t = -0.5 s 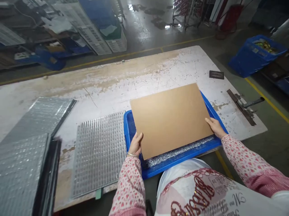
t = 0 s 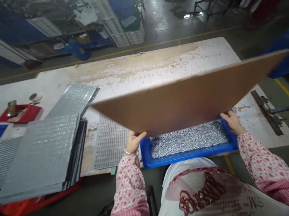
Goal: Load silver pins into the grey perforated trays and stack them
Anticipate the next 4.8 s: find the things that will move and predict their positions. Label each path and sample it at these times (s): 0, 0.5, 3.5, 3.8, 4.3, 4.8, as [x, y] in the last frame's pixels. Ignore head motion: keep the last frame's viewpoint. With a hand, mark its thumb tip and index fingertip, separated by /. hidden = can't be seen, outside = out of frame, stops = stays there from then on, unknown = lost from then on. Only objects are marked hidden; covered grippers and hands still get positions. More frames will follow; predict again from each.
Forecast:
grey perforated tray with brown backing: [185, 99] [163, 132] [127, 121] stops
left hand: [145, 133]/[143, 128] [91, 162]/[108, 149] unknown
right hand: [220, 114]/[219, 111] [180, 100]/[179, 97] outside outside unknown

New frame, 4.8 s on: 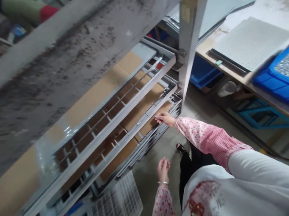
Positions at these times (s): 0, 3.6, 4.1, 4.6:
grey perforated tray with brown backing: hidden hidden [180, 128] [189, 130]
right hand: [154, 116]/[155, 118] [165, 114]/[165, 114] [197, 136]/[195, 135] [214, 134]/[212, 133]

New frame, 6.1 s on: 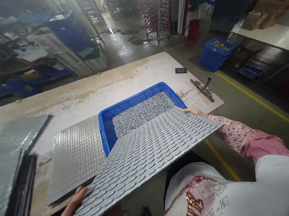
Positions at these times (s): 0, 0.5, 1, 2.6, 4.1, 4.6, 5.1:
grey perforated tray with brown backing: [147, 153] [130, 130] [143, 120] [142, 112] [149, 110] [127, 132] [117, 125]
right hand: [182, 111]/[179, 113] [169, 102]/[171, 106] [161, 105]/[160, 106] [164, 103]/[164, 104] unknown

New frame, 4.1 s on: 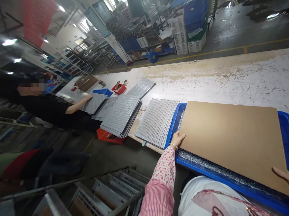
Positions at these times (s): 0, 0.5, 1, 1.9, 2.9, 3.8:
grey perforated tray with brown backing: [233, 138] [198, 158] [191, 132] [151, 118] [161, 117] [161, 117]

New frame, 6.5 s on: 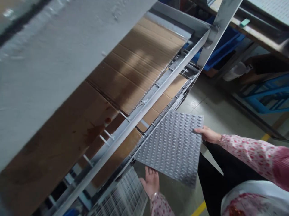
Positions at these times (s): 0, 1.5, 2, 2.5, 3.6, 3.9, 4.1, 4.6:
grey perforated tray with brown backing: [172, 146] outside outside outside outside outside outside outside
right hand: [194, 130]/[192, 131] outside outside outside outside outside outside outside

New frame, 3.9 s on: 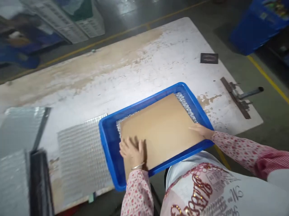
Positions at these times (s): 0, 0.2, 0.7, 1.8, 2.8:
grey perforated tray with brown backing: [160, 132] [160, 129] [157, 124] [152, 170] [63, 179]
left hand: [141, 141]/[131, 138] [126, 155]/[127, 154] [121, 156]/[124, 155] [76, 188]/[86, 171] [71, 207]/[69, 206]
right hand: [188, 129]/[186, 128] [191, 130]/[189, 128] [187, 126]/[186, 123] [175, 113]/[170, 110] [135, 165]/[139, 159]

